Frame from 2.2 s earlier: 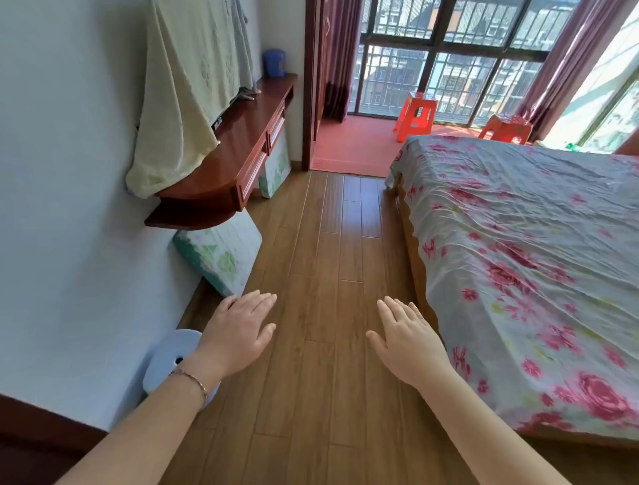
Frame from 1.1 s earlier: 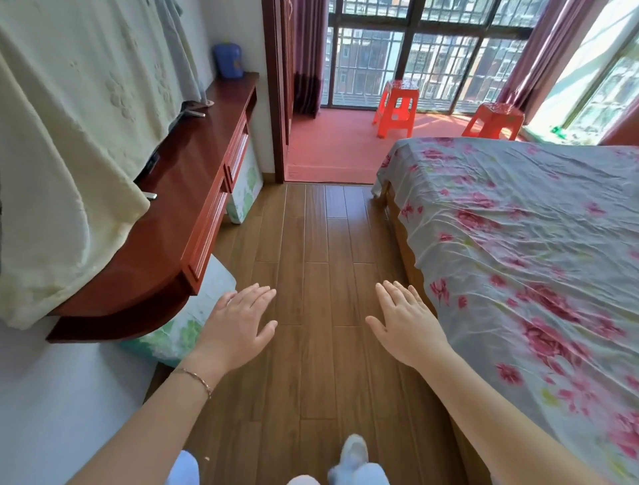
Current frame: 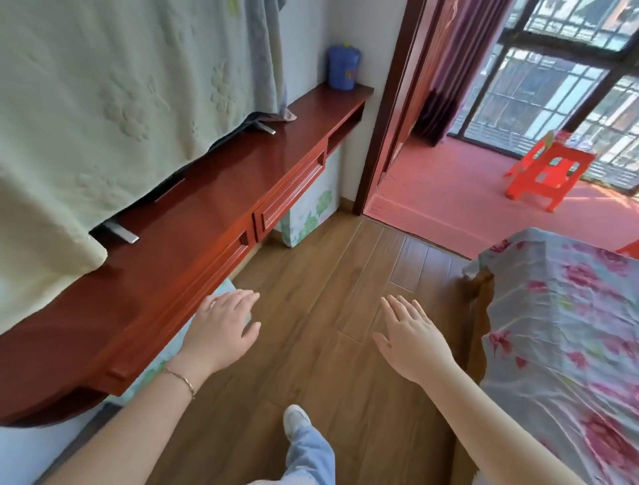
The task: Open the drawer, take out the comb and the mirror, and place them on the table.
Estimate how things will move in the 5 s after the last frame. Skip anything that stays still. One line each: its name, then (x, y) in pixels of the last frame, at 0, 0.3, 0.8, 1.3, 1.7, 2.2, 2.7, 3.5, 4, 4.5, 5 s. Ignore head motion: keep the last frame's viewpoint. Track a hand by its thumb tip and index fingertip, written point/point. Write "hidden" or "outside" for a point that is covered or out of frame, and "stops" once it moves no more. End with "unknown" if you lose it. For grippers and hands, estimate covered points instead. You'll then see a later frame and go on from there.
wooden drawer with red front: (185, 308) (185, 308) (185, 308) (185, 308) (185, 308) (200, 303) (223, 312) (232, 309) stops
yellow hand mirror: hidden hidden hidden hidden hidden hidden (203, 280) (203, 280) (203, 280) (208, 294) (208, 293)
cream comb: hidden hidden hidden hidden hidden hidden (225, 249) (225, 249) (225, 249) (227, 264) (232, 272)
left hand: (259, 319)/(259, 293) (220, 271)/(212, 260) (136, 310)/(111, 302) (155, 321)/(156, 321) (147, 369)/(162, 357) (138, 383)/(151, 371) (179, 407)/(183, 393) (246, 377)/(244, 380) (238, 279)/(235, 282) (233, 296)/(225, 314) (237, 303)/(235, 313)
right hand: (370, 323)/(380, 285) (309, 243)/(306, 211) (216, 255)/(205, 238) (214, 265)/(205, 268) (241, 264)/(236, 267) (244, 260)/(241, 256) (272, 272)/(264, 271) (305, 294)/(302, 286) (260, 269)/(250, 270) (238, 272)/(241, 262) (245, 275)/(246, 269)

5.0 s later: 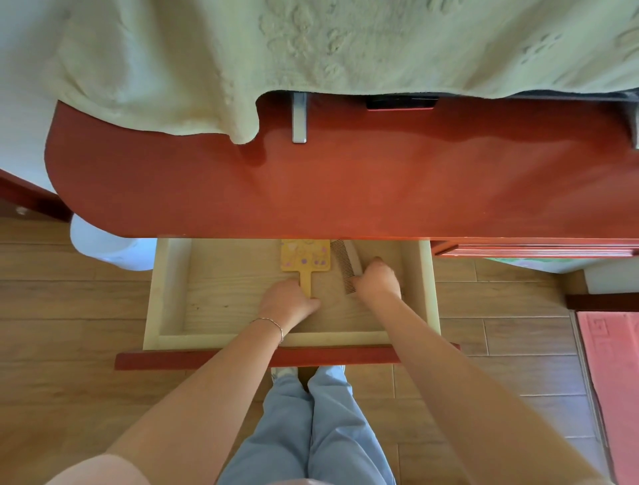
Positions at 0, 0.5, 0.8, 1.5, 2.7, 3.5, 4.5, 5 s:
wooden drawer with red front: (295, 320) (295, 320) (295, 320) (295, 320) (295, 320) (295, 320) (295, 286) (297, 253)
yellow hand mirror: (306, 260) (315, 269) (322, 283) (341, 175) (342, 153) stops
cream comb: (348, 265) (360, 276) (383, 281) (402, 181) (402, 169) stops
left hand: (315, 300)/(304, 304) (314, 309)/(312, 314) (292, 329)/(294, 324) (337, 239)/(333, 236) (349, 197)/(331, 180) (283, 326)/(266, 278) (248, 322)/(229, 246) (245, 259)/(234, 203)
right hand: (358, 278)/(368, 270) (375, 287)/(367, 287) (404, 287)/(396, 292) (420, 198)/(407, 198) (415, 179)/(413, 147) (347, 337)/(357, 284) (369, 326)/(383, 247) (370, 266)/(381, 198)

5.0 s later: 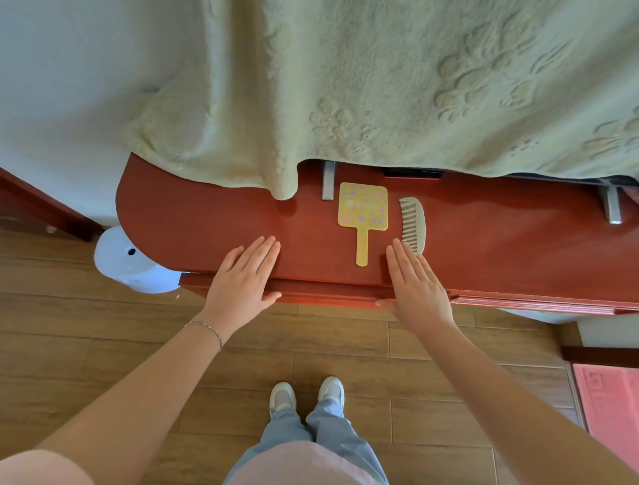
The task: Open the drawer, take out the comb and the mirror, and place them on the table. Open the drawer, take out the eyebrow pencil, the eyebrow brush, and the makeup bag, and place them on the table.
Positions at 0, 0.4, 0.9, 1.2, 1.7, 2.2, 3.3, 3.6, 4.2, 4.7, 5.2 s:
wooden drawer with red front: (544, 304) (544, 304) (544, 304) (544, 304) (544, 304) (544, 304) (544, 304) (544, 304) (515, 305) (524, 331) (526, 356)
left hand: (274, 296)/(269, 247) (271, 282)/(267, 240) (350, 304)/(344, 264) (446, 342)/(428, 301) (530, 370)/(503, 324) (547, 341)/(528, 299) (541, 322)/(524, 288) (483, 331)/(478, 320) (441, 307)/(439, 302) (446, 345)/(455, 335) (455, 387)/(452, 373)
right hand: (382, 309)/(394, 251) (383, 291)/(393, 243) (439, 343)/(466, 306) (534, 419)/(582, 395) (627, 483)/outside outside (615, 312)/(614, 276) outside/(619, 320) (597, 315)/(599, 312) (604, 354)/(617, 354) (615, 390)/(617, 384)

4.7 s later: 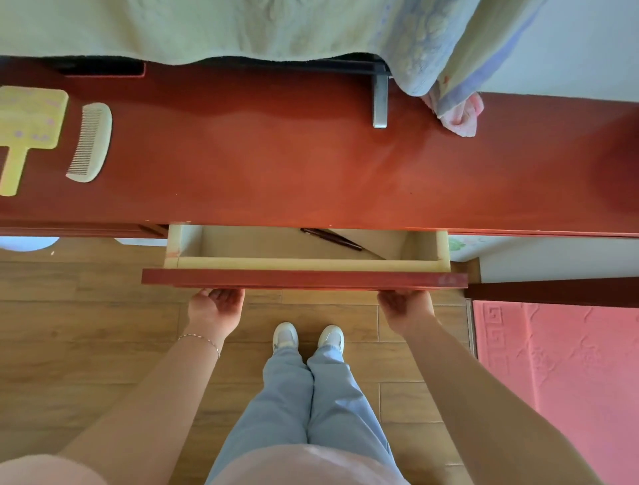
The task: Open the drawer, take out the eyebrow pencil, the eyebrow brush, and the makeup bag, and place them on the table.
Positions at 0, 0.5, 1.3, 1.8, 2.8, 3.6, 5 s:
wooden drawer with red front: (307, 268) (306, 296) (305, 302) stops
dark brown eyebrow pencil: (332, 239) (332, 239) (332, 239) (321, 282) (300, 242) (195, 153) (185, 147)
thin pale pink eyebrow brush: hidden (269, 265) (269, 265) (286, 266) (241, 236) (159, 149) (153, 150)
left hand: (211, 288)/(230, 276) (212, 332)/(224, 317) (308, 322)/(321, 313) (273, 270)/(281, 259) (225, 248)/(226, 245) (155, 148)/(149, 145) (316, 252)/(318, 260)
right hand: (396, 289)/(400, 288) (396, 326)/(394, 320) (337, 354)/(326, 349) (330, 283)/(328, 281) (296, 242)/(292, 241) (185, 141)/(192, 154) (369, 295)/(388, 243)

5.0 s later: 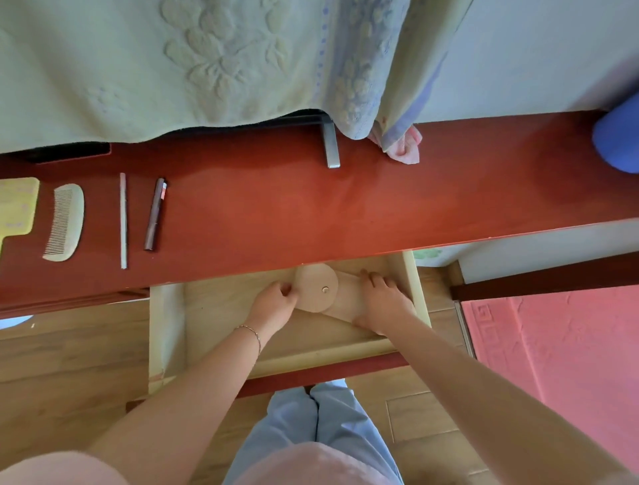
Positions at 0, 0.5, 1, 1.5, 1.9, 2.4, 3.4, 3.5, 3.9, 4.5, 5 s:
wooden drawer with red front: (295, 340) (295, 340) (295, 340) (295, 340) (295, 340) (295, 340) (289, 303) (288, 297) (288, 278) (302, 285) (302, 285)
beige makeup pouch: (337, 294) (315, 300) (278, 268) (255, 204) (243, 204) (239, 198) stops
left hand: (296, 288)/(299, 294) (274, 311)/(269, 314) (225, 276)/(217, 278) (206, 165)/(205, 160) (199, 147)/(201, 139) (240, 246)/(237, 217) (248, 338)/(236, 279) (245, 323)/(236, 270) (227, 279)/(244, 257) (275, 281)/(284, 254) (430, 286)/(448, 257)
right hand: (353, 320)/(363, 267) (337, 321)/(339, 280) (308, 306)/(319, 256) (253, 224)/(286, 201) (270, 218)/(268, 214) (296, 264)/(297, 231) (336, 329)/(336, 251) (334, 314)/(334, 241) (332, 276)/(331, 220) (359, 283)/(368, 234) (526, 362)/(570, 319)

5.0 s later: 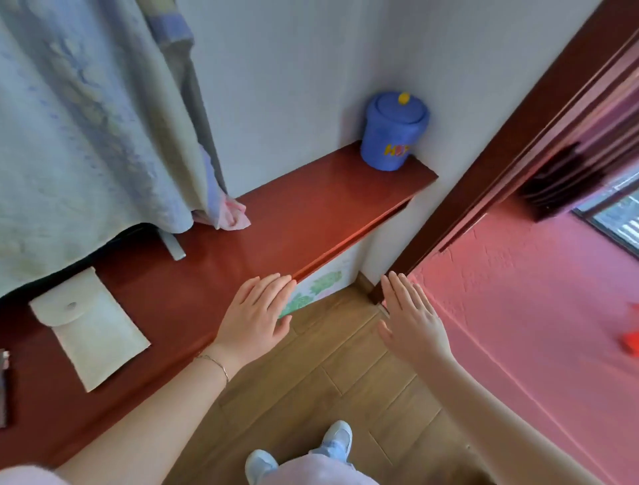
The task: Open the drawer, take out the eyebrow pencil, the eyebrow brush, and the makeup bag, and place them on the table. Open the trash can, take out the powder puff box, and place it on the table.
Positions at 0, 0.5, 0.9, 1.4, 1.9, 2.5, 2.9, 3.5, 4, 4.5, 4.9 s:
blue trash can lid with yellow knob: (400, 107) (400, 107) (400, 107) (400, 107) (400, 107) (402, 99) (425, 70) (432, 81) (430, 74) (407, 94) (399, 111)
round white powder puff box: hidden hidden hidden hidden hidden (415, 97) (415, 97) (418, 91) (420, 85) (358, 130) (341, 168)
left hand: (286, 314)/(289, 285) (361, 279)/(359, 254) (372, 226)/(368, 205) (371, 145)/(368, 128) (366, 130)/(358, 120) (373, 116)/(366, 108) (405, 95)/(402, 103) (402, 115)/(403, 123) (410, 82)/(411, 89) (339, 127)/(341, 125) (324, 163)/(325, 164)
right hand: (383, 329)/(389, 284) (435, 318)/(445, 276) (436, 233)/(447, 198) (423, 159)/(431, 134) (403, 105)/(405, 86) (413, 87)/(408, 88) (440, 59)/(431, 66) (447, 71)/(440, 71) (447, 66)/(439, 64) (420, 81)/(413, 87) (409, 98)/(406, 105)

